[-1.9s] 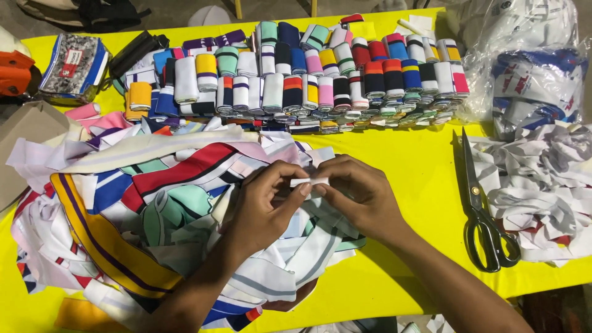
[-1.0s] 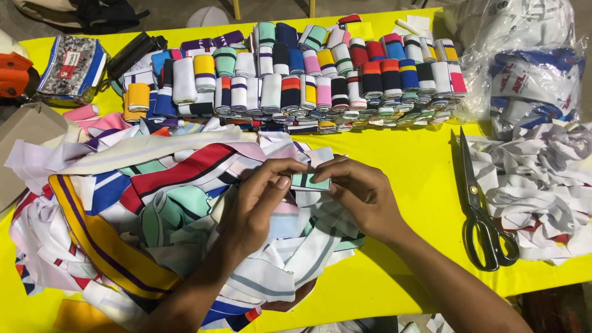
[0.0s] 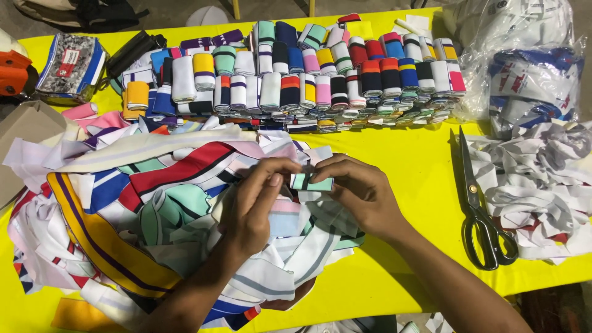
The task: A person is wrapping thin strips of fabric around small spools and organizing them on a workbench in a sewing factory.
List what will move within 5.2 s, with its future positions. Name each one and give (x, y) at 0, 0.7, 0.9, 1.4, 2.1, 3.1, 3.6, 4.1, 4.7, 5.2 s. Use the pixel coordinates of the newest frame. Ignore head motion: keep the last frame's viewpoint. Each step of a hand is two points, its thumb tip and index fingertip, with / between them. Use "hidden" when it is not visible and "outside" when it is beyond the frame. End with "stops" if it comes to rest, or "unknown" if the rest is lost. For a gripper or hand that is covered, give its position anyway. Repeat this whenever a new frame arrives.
left hand: (273, 178)/(296, 171) (301, 184)/(303, 176) (300, 185)/(301, 174) (300, 186)/(301, 176) (278, 178)/(300, 173) (299, 182)/(299, 172) (277, 180)/(298, 177) (305, 183)/(303, 171) (276, 180)/(304, 171) (297, 183)/(298, 161)
right hand: (327, 186)/(314, 176) (320, 187)/(311, 169) (321, 181)/(309, 166) (323, 182)/(312, 167) (330, 181)/(318, 168) (323, 184)/(313, 166) (337, 180)/(322, 168) (320, 184)/(312, 160) (333, 185)/(316, 169) (322, 186)/(314, 166)

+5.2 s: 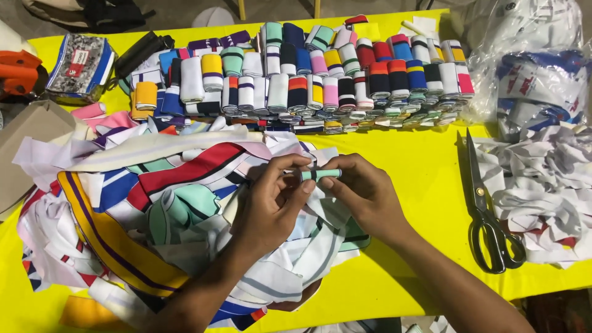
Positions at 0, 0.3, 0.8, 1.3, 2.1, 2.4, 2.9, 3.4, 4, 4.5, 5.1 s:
mint green fabric strip with black stripe: (320, 175) (320, 176) (321, 177) (321, 177) (313, 181) (315, 177) (318, 178) (319, 182) (316, 180) (347, 158) (386, 84)
left hand: (306, 185)/(307, 162) (305, 182)/(307, 171) (307, 186)/(310, 171) (318, 181)/(318, 178) (312, 191)/(315, 171) (309, 186)/(309, 165) (314, 187)/(316, 170) (302, 194)/(311, 168) (309, 191)/(307, 174) (344, 237)/(341, 228) (355, 292)/(376, 277)
right hand: (329, 188)/(322, 168) (332, 186)/(323, 168) (330, 183)/(322, 161) (329, 188)/(323, 171) (329, 192)/(321, 173) (329, 185)/(320, 166) (329, 186)/(321, 167) (337, 190)/(327, 173) (330, 189)/(319, 169) (359, 160)/(362, 144) (403, 91)/(408, 77)

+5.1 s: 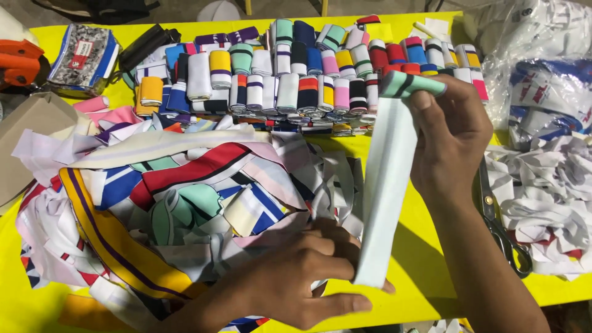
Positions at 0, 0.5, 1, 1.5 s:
mint green fabric strip with black stripe: (405, 88) (369, 142) (329, 180) (328, 182)
left hand: (367, 303)/(387, 287) (332, 216)/(318, 166) (319, 190)/(320, 176) (321, 192)/(319, 167)
right hand: (421, 96)/(427, 81) (379, 149)/(382, 136) (340, 190)/(331, 173) (342, 191)/(331, 176)

